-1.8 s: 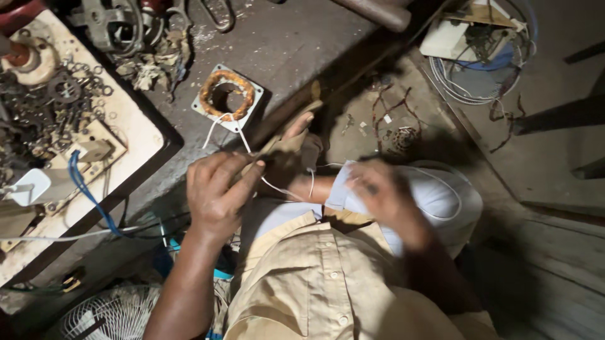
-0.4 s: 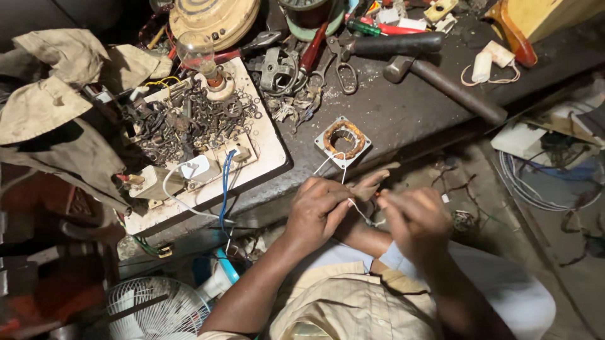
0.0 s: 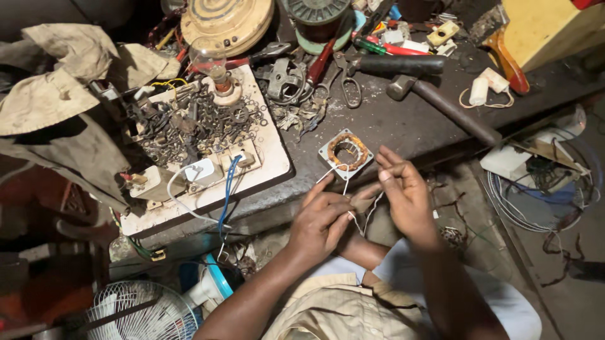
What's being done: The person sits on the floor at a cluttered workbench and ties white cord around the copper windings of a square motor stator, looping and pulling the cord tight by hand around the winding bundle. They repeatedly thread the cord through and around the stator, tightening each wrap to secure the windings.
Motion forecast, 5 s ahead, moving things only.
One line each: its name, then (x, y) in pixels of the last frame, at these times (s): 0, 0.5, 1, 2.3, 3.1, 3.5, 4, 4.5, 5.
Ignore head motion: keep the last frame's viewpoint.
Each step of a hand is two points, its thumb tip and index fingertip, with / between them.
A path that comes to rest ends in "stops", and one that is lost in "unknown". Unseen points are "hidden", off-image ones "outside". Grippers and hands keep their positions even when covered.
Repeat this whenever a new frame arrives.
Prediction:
white cord: (362, 227) (356, 227) (349, 226) (341, 215) (339, 211) (343, 205) (343, 203) (353, 188) (362, 197)
left hand: (351, 215)/(351, 209) (347, 213)/(347, 208) (333, 212)/(335, 208) (336, 213)/(340, 207) (336, 209)/(345, 200) (336, 209)/(344, 198) (338, 205)/(343, 188) (339, 205)/(343, 181) (338, 204)/(341, 182)
right hand: (385, 174)/(383, 173) (377, 187)/(375, 188) (392, 159)/(394, 149) (381, 158)/(381, 151) (354, 191)/(343, 158) (375, 196)/(367, 183) (365, 191)/(369, 188) (379, 207)/(382, 201) (398, 197)/(398, 194)

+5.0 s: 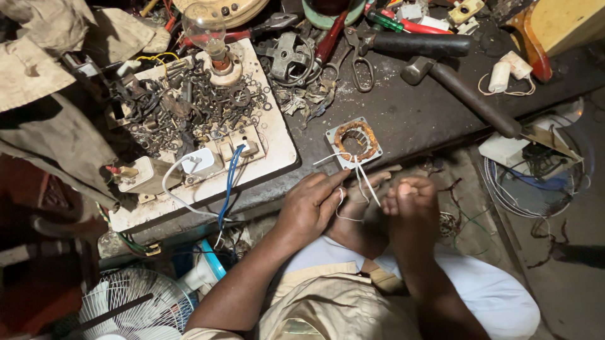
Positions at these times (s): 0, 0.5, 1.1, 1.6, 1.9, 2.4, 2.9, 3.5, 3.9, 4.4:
white cord: (367, 187) (372, 193) (367, 206) (351, 189) (351, 188) (369, 194) (398, 197) (362, 196) (359, 197) (374, 189)
right hand: (404, 187)/(404, 183) (400, 234)/(401, 230) (425, 230)/(429, 223) (361, 176)/(365, 166) (365, 177)/(368, 172) (383, 214)/(386, 210) (492, 273)/(491, 267) (382, 186)/(377, 181) (363, 175)/(365, 170) (395, 212)/(399, 205)

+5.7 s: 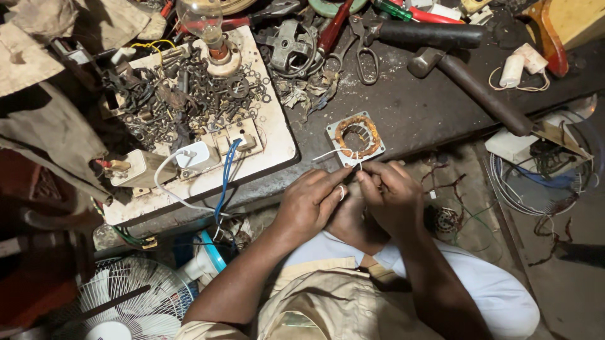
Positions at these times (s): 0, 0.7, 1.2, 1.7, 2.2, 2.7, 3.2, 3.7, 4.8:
white cord: (359, 168) (381, 190) (365, 176) (361, 176) (355, 179) (358, 176) (364, 174) (363, 180) (369, 147)
left hand: (343, 191)/(349, 167) (343, 191)/(349, 167) (343, 190)/(346, 166) (344, 192)/(346, 167) (355, 199)/(352, 166) (348, 187)/(341, 159) (342, 158)/(338, 153) (339, 179)/(339, 169) (342, 194)/(341, 183)
right hand: (363, 174)/(366, 166) (419, 233)/(425, 227) (359, 195)/(364, 187) (359, 178)/(364, 176) (369, 214)/(369, 209) (360, 185)/(360, 177) (361, 189)/(363, 181) (361, 196)/(362, 190) (380, 176)/(392, 171)

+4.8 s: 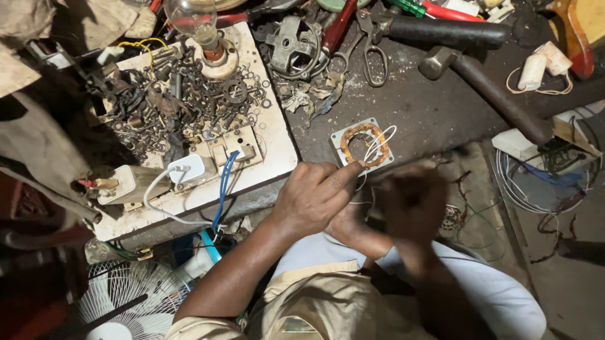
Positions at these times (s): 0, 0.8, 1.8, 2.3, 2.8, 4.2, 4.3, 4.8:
white cord: (374, 151) (358, 214) (352, 213) (352, 220) (349, 218) (348, 219) (349, 220) (344, 217)
left hand: (345, 200)/(344, 188) (337, 184)/(346, 168) (339, 178)/(335, 161) (354, 170)/(354, 154) (350, 168)/(349, 156) (340, 191)/(348, 178) (335, 202)/(348, 190) (342, 193)/(342, 185)
right hand: (385, 181)/(398, 176) (361, 277)/(366, 272) (355, 278)/(359, 276) (353, 280)/(357, 277) (351, 281)/(356, 277) (349, 283)/(353, 279) (348, 284)/(352, 280) (344, 269)/(345, 266)

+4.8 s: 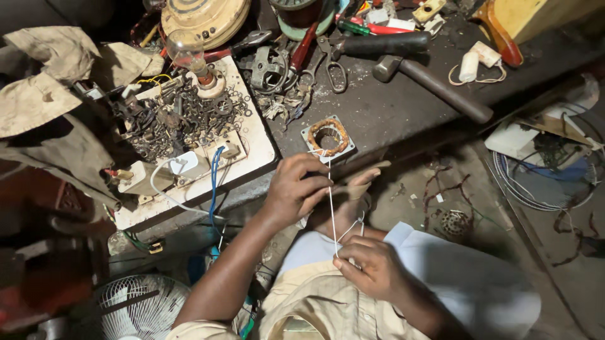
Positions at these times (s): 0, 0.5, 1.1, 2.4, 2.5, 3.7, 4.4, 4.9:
white cord: (333, 212) (348, 203) (333, 223) (334, 223) (334, 226) (334, 218) (326, 229) (325, 227)
left hand: (328, 191)/(326, 182) (322, 170)/(320, 161) (320, 170)/(316, 162) (316, 175)/(312, 169) (316, 173)/(313, 167) (340, 209)/(353, 193) (333, 187)/(331, 179) (329, 185)/(324, 179)
right hand: (338, 263)/(339, 260) (373, 241)/(375, 223) (431, 238)/(421, 216) (471, 210)/(416, 195) (478, 213)/(421, 195) (378, 226)/(365, 182) (358, 205)/(359, 197) (347, 201)/(345, 195)

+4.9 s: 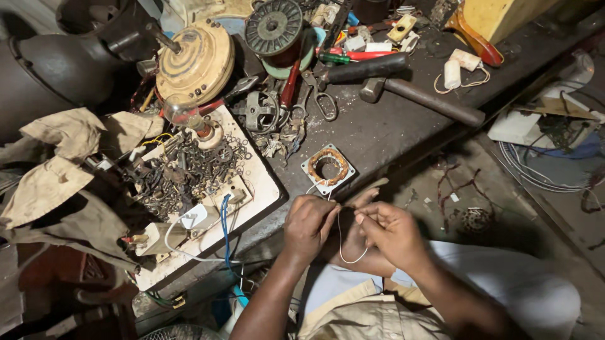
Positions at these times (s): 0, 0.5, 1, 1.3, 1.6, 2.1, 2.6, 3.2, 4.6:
white cord: (342, 250) (343, 253) (352, 229) (355, 238) (354, 250) (343, 246) (344, 244) (344, 243) (346, 223)
left hand: (338, 208)/(333, 204) (342, 214)/(333, 204) (347, 229)/(347, 214) (348, 224)/(349, 217) (345, 228)/(347, 220) (342, 226)/(344, 218) (343, 227)/(345, 218) (343, 226)/(344, 219) (340, 216)/(343, 196)
right hand: (360, 220)/(357, 214) (382, 207)/(378, 200) (360, 254)/(356, 246) (385, 246)/(377, 236) (410, 193)/(412, 173) (364, 157)/(362, 151) (363, 163)/(361, 158) (360, 169)/(355, 161) (356, 204)/(354, 197)

